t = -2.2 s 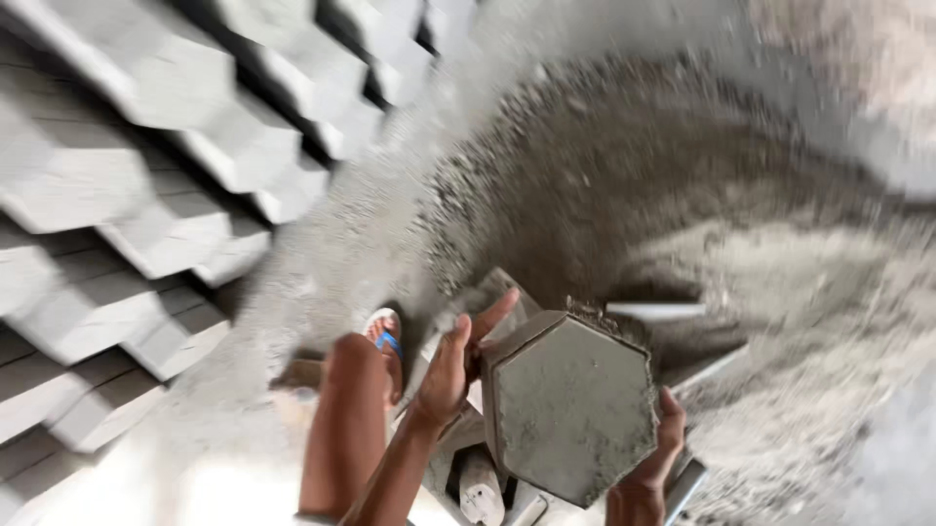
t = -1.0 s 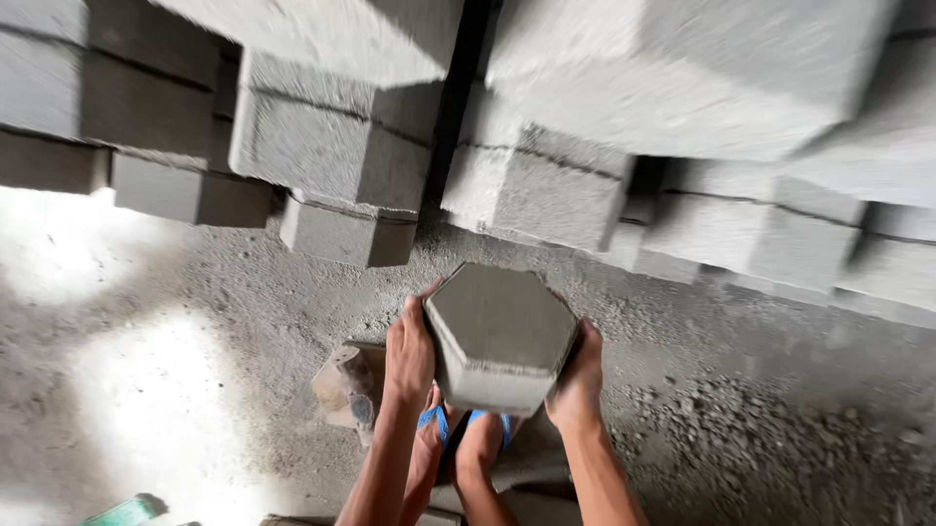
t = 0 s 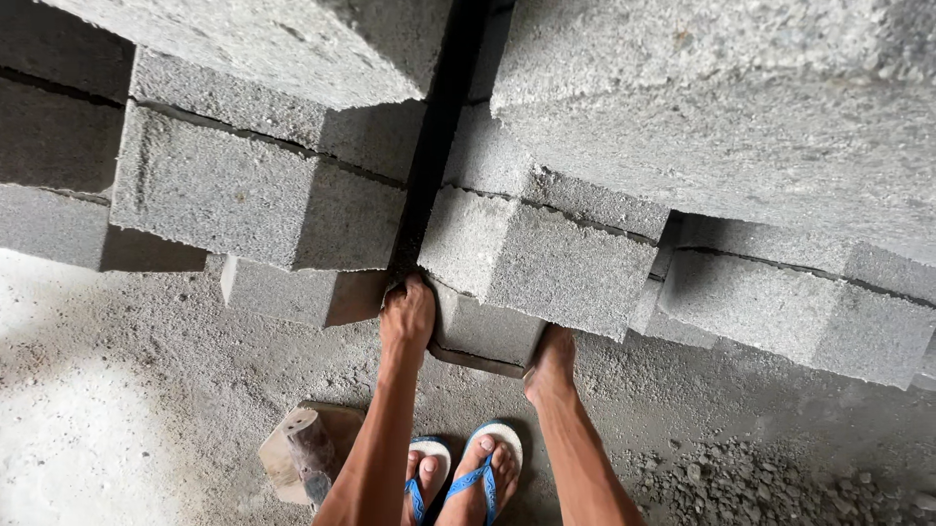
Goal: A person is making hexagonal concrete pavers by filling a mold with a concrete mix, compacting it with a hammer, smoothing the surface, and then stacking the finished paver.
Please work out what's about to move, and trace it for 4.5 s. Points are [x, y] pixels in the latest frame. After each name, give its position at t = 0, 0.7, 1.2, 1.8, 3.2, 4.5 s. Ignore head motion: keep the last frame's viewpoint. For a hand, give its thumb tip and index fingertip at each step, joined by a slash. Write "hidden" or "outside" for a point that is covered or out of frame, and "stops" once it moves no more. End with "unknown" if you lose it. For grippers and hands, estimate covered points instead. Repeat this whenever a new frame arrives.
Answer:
fresh hexagonal concrete paver: [487, 324] [507, 318] [507, 318] hidden hidden hidden
black hexagonal base plate: [477, 361] [482, 365] outside hidden outside outside
left hand: [419, 302]/[423, 304] [395, 343]/[411, 334] outside unknown
right hand: [554, 312]/[544, 319] [550, 357]/[547, 355] outside unknown

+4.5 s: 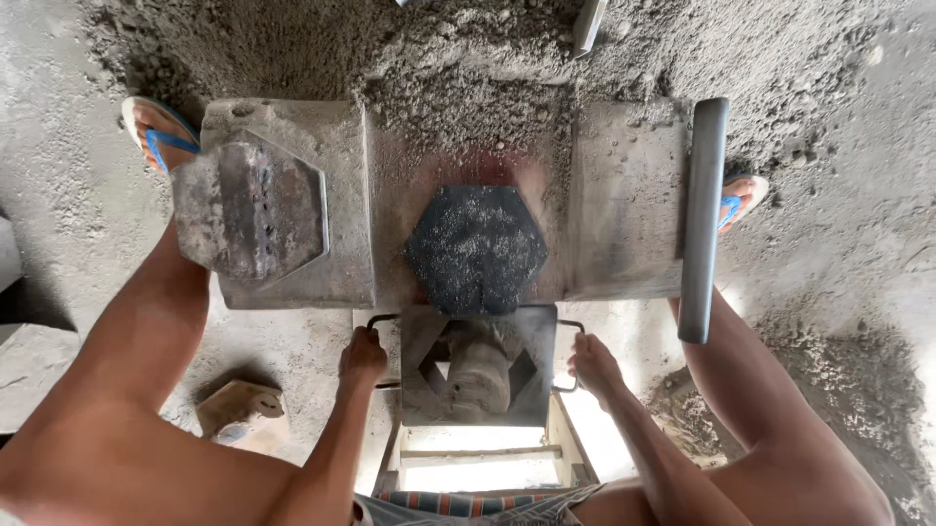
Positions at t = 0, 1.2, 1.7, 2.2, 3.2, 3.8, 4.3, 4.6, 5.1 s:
square steel mold with hexagonal cavity and handles: [477, 365] [486, 240] [480, 234] [482, 171] [483, 179] stops
metal scraper plate with rolled edge: outside outside outside outside outside outside outside outside [416, 95]
metal scraper plate with rolled edge: [589, 23] [589, 23] [589, 23] [589, 23] outside outside outside outside [566, 58]
left hand: [377, 341]/[379, 351] [419, 242]/[360, 196] [394, 242]/[356, 181] [394, 155]/[349, 94] outside outside [392, 22]/outside [375, 57]/[360, 19] [419, 189]/[406, 160]
right hand: [579, 345]/[571, 358] [650, 214]/[625, 220] [642, 207]/[635, 195] [644, 122]/[643, 116] outside outside [603, 17]/[593, 21] [565, 84]/[541, 61] [617, 131]/[597, 51]

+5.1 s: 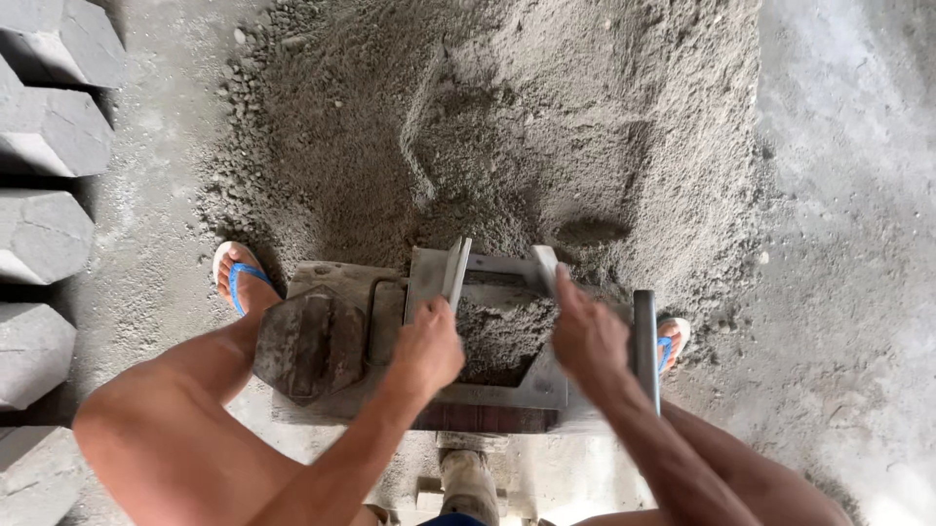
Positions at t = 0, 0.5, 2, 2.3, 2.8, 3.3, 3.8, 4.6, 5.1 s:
metal scraper plate with rolled edge: [455, 285] [497, 281] [468, 297] [480, 264] [430, 254] [468, 286] [513, 269] [488, 183] [480, 180]
metal scraper plate with rolled edge: [547, 278] [493, 354] [520, 302] [500, 437] [528, 240] [530, 291] [515, 338] [536, 184] [547, 185]
left hand: [454, 345]/[444, 324] [458, 301]/[477, 293] [480, 367]/[463, 331] [449, 299]/[479, 271] [424, 300]/[420, 266] [481, 354]/[463, 310] [473, 281]/[514, 268] [479, 209]/[462, 189] [373, 297]/[383, 299]
right hand: [576, 324]/[564, 279] [540, 361]/[523, 356] [525, 366]/[529, 319] [551, 434]/[518, 437] [549, 247]/[546, 235] [542, 340]/[539, 336] [552, 358]/[550, 345] [550, 255]/[557, 196] [590, 353]/[592, 335]

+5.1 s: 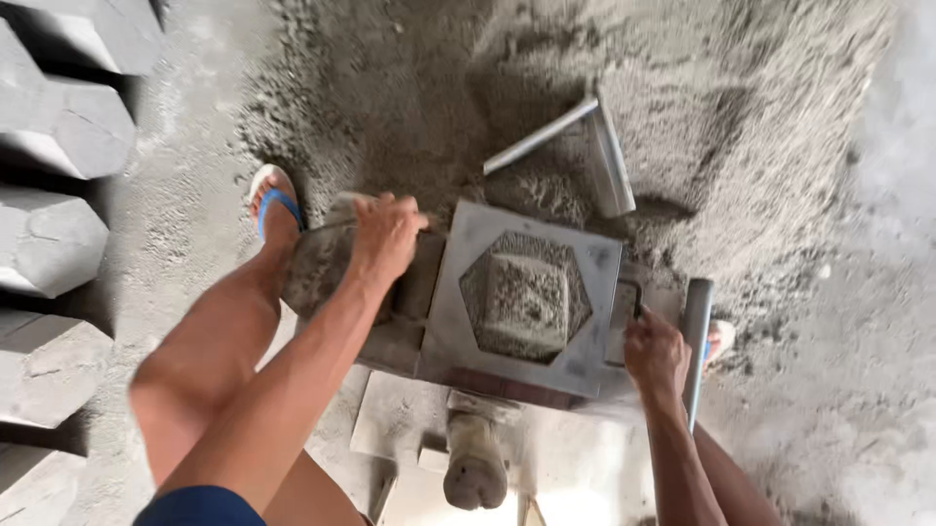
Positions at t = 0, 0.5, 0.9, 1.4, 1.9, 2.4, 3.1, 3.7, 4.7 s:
light brown hexagonal tamper with handle: hidden [175, 510] [128, 486] outside [633, 295] [636, 290] [531, 317] [550, 310] [566, 308]
heavy steel hammering rod: [695, 358] [695, 358] [695, 358] [695, 358] [673, 373] [694, 375] [578, 381] [545, 372] [621, 388]
left hand: [410, 238]/[420, 242] [170, 335]/[169, 307] [221, 454]/[215, 459] [172, 309]/[162, 238] [625, 337]/[595, 278] [607, 338]/[601, 287] [496, 316]/[494, 282] [498, 313]/[494, 282] [562, 348]/[565, 282]
right hand: [632, 335]/[636, 317] [148, 268]/[163, 264] [176, 423]/[191, 421] [259, 308]/[293, 205] [678, 352]/[703, 351] [730, 332]/[718, 338] [588, 352]/[559, 406] [554, 359]/[528, 367] [681, 410]/[666, 380]

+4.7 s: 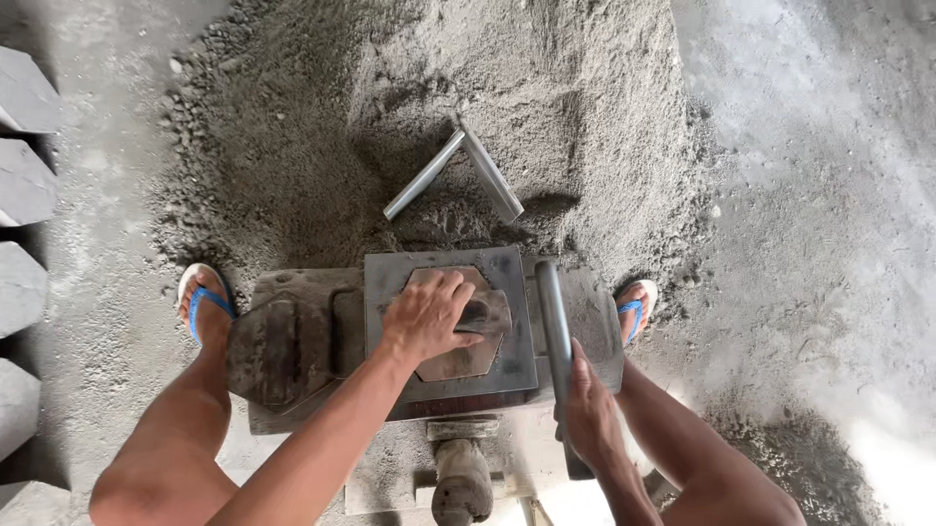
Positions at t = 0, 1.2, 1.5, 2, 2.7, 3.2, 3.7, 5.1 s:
light brown hexagonal tamper with handle: [450, 321] outside outside hidden hidden hidden hidden hidden
heavy steel hammering rod: [562, 368] [496, 329] stops
long flat metal smoothing blade: hidden hidden hidden hidden [705, 327] [705, 327] hidden [525, 342]
small metal scoop plate: hidden hidden hidden hidden [741, 391] [800, 371] [740, 407] hidden
left hand: [482, 353]/[466, 296] outside outside [368, 382]/[324, 338] [603, 271]/[608, 241] [844, 390]/[820, 361] [900, 414]/[842, 376] [400, 335]/[400, 301]
right hand: [583, 373]/[576, 350] outside outside [471, 354]/[507, 316] [742, 269]/[746, 258] [811, 410]/[778, 406] [715, 388]/[701, 401] [536, 370]/[541, 368]

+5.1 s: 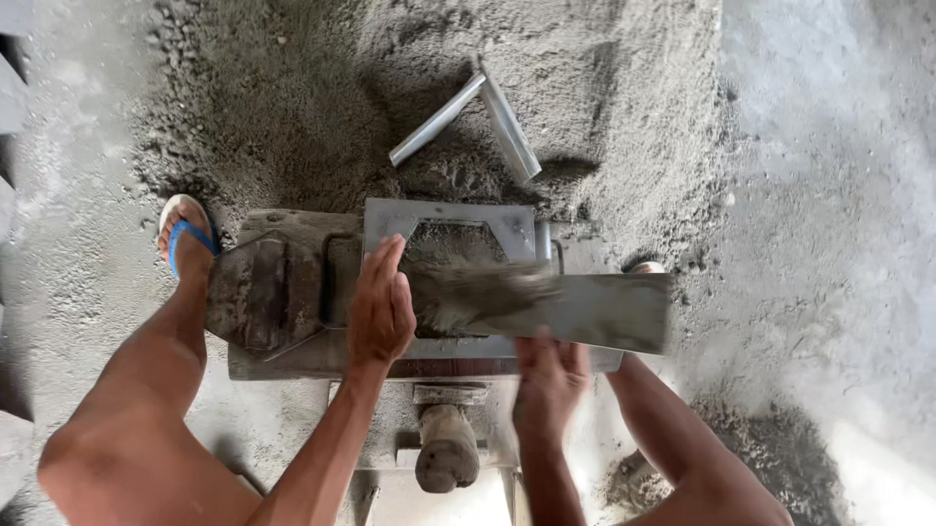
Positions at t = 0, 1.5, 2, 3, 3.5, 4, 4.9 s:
long flat metal smoothing blade: [538, 307] [511, 187] [450, 278] [546, 257] outside [832, 514] hidden
left hand: [400, 283]/[402, 248] [371, 277]/[375, 240] [336, 289]/[341, 247] [406, 280]/[403, 236] [851, 425]/[856, 409] outside [308, 298]/[269, 313]
right hand: [545, 340]/[550, 338] [520, 191]/[535, 172] [458, 295]/[476, 280] [550, 279]/[572, 274] [927, 508]/outside outside [338, 318]/[327, 308]

